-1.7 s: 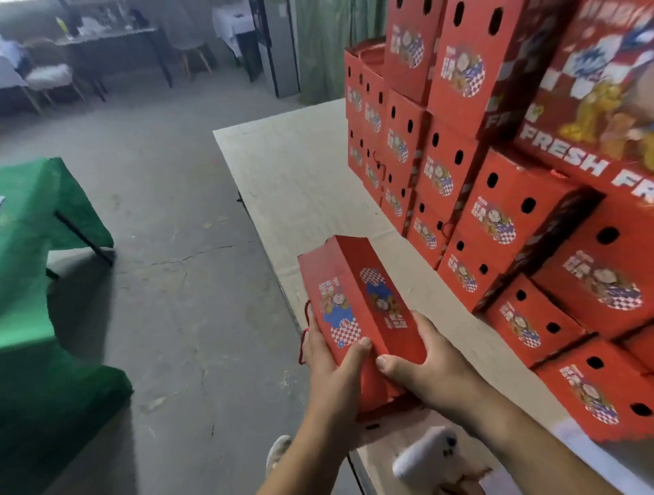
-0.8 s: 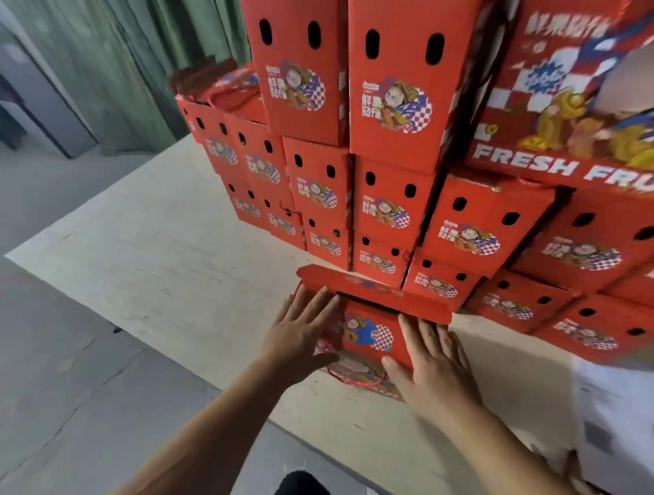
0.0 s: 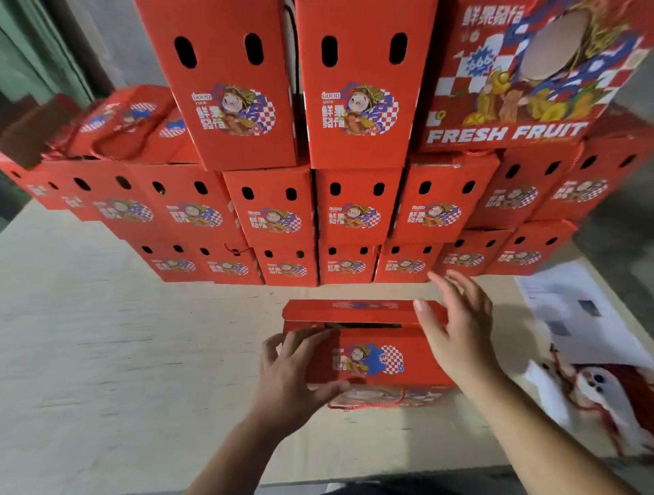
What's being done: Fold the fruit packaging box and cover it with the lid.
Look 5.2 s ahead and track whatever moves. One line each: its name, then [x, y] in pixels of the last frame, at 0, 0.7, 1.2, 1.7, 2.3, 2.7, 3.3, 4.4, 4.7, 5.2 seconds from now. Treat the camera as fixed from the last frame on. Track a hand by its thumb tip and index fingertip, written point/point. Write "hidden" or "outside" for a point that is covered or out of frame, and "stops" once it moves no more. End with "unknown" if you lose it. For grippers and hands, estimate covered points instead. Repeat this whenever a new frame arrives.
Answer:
red fruit gift box with rope handles: [366, 355] [364, 356] [361, 360] [366, 358] [366, 358] [368, 357] [349, 335] [366, 347] [363, 348] [362, 354]
left hand: [348, 383]/[329, 341] [349, 336]/[335, 290] [348, 335]/[332, 297] [351, 330]/[337, 289] [347, 320]/[338, 290] [335, 319]/[329, 296] [317, 340]/[284, 285] [339, 272]/[346, 254] [311, 267]/[320, 255] [311, 325]/[327, 328]
right hand: [419, 301]/[427, 282] [377, 334]/[381, 287] [393, 311]/[400, 282] [348, 390]/[379, 332] [353, 396]/[383, 326] [347, 385]/[373, 309] [377, 349]/[405, 308] [352, 314]/[348, 314] [368, 273]/[379, 303] [370, 232]/[362, 262]

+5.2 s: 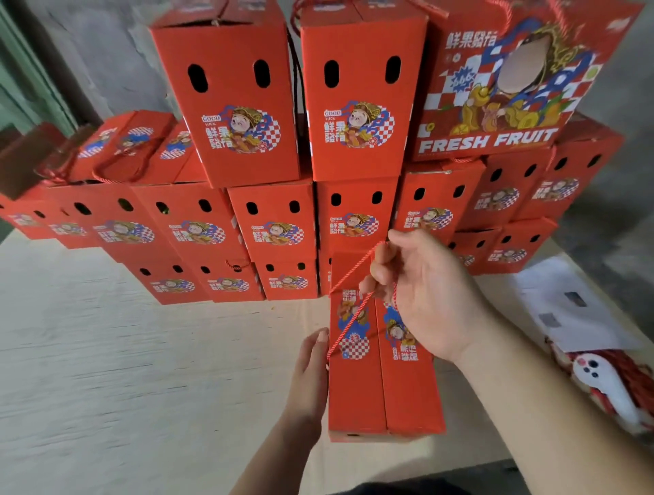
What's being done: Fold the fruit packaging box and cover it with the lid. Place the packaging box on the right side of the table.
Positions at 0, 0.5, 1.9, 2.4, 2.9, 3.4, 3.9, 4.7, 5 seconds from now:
red fruit gift box with rope handles: [380, 352] [389, 361] [453, 339] [314, 373] [77, 355] [66, 330] [88, 255] [103, 257] [101, 258]
red fruit gift box with rope handles: [65, 221] [65, 221] [65, 221] [65, 221] [65, 221] [65, 221] [65, 221] [40, 188] [4, 208]
left hand: [324, 331]/[339, 333] [330, 354]/[347, 358] [451, 354]/[432, 346] [318, 396]/[286, 382] [61, 371]/[37, 353] [37, 350]/[27, 330] [59, 257]/[73, 246] [50, 218]/[52, 208] [21, 263]/[16, 260]
right hand: [385, 233]/[380, 261] [429, 273]/[410, 287] [490, 360]/[480, 341] [344, 374]/[333, 355] [82, 384]/[107, 344] [51, 373]/[102, 329] [58, 270]/[72, 249] [71, 248]/[99, 231] [70, 248]/[98, 231]

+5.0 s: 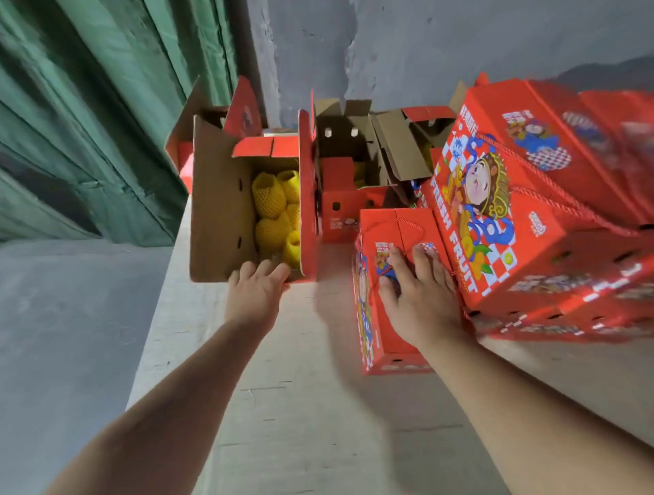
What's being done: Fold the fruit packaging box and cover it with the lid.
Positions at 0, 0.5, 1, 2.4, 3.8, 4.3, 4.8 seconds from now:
red fruit gift box with rope handles: [404, 289] [417, 326] stops
red fruit gift box with rope handles: [264, 209] [316, 484] outside outside outside outside outside
left hand: [284, 284]/[279, 280] outside outside outside outside outside outside
right hand: [388, 280]/[398, 251] outside/[399, 467] outside outside outside outside outside

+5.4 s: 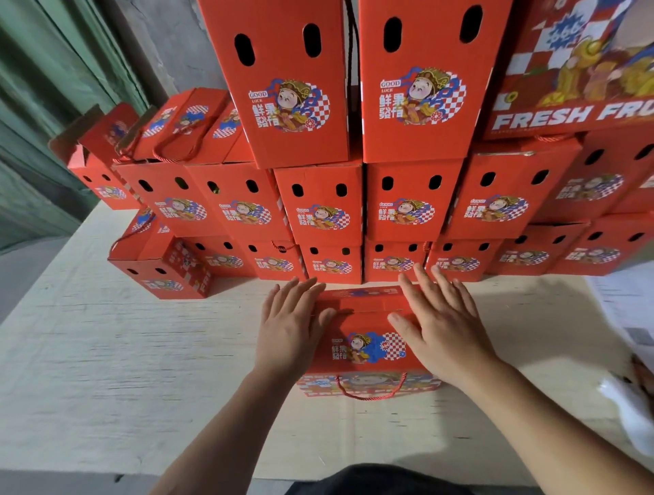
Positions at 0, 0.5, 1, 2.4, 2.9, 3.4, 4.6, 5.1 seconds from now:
red fruit gift box with rope handles: [368, 344] [372, 342] [372, 354] [415, 375] [406, 374] [412, 374] stops
left hand: [330, 306]/[319, 285] [342, 324]/[315, 281] [362, 325]/[337, 303] [368, 339]/[359, 300] [384, 353]/[377, 292] [375, 332]/[370, 301] [403, 400]/[390, 341] [376, 344]/[366, 327]
right hand: [394, 316]/[403, 272] [391, 361]/[437, 316] [356, 329]/[400, 279] [404, 353]/[390, 311] [397, 351]/[420, 295] [450, 346]/[478, 322] [437, 343]/[445, 300] [435, 335]/[448, 300]

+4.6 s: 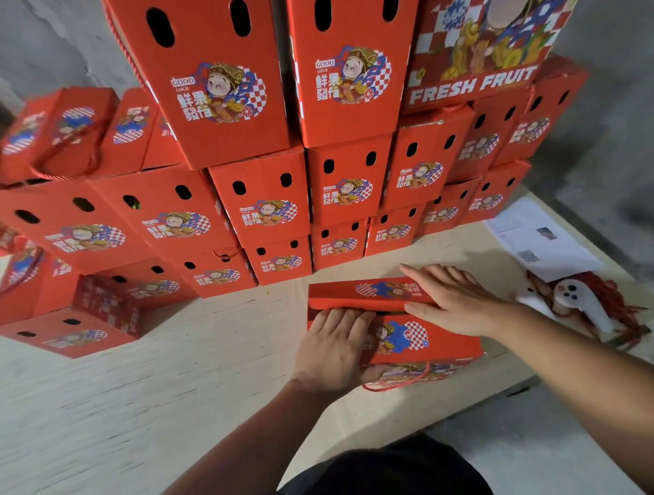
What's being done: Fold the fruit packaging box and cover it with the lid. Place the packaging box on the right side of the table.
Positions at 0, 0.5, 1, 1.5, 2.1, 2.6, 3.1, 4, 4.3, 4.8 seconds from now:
red fruit gift box with rope handles: [393, 332] [390, 333] [391, 330] [375, 324] [376, 317] [380, 319] [384, 319] [391, 284] [373, 302] [318, 330]
left hand: [393, 362]/[365, 314] [360, 319]/[346, 306] [393, 365]/[368, 291] [333, 310]/[364, 338] [357, 278]/[354, 277] [346, 305]/[351, 313] [300, 267]/[314, 272] [287, 325]/[317, 333] [272, 341]/[309, 344] [238, 356]/[288, 349]
right hand: [407, 301]/[402, 263] [405, 295]/[402, 264] [398, 307]/[400, 270] [387, 317]/[390, 325] [339, 356]/[344, 350] [347, 336]/[336, 337] [394, 210]/[386, 232] [351, 154]/[375, 188] [311, 159]/[333, 195] [159, 288]/[190, 314]

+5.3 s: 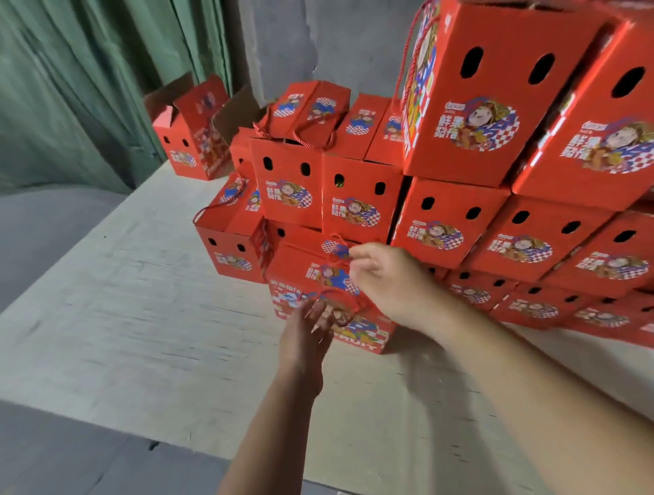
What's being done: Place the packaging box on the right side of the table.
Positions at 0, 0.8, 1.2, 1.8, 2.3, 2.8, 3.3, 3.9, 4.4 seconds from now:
red fruit gift box with rope handles: [329, 291] [324, 275] [324, 275] [324, 275] [324, 275] [324, 275] hidden hidden hidden
left hand: [305, 302]/[317, 298] outside outside outside outside outside outside [582, 116]/[563, 119] [607, 99]/[566, 102]
right hand: [353, 268]/[348, 251] outside outside outside outside outside outside [512, 141]/[492, 127] [422, 160]/[401, 138]

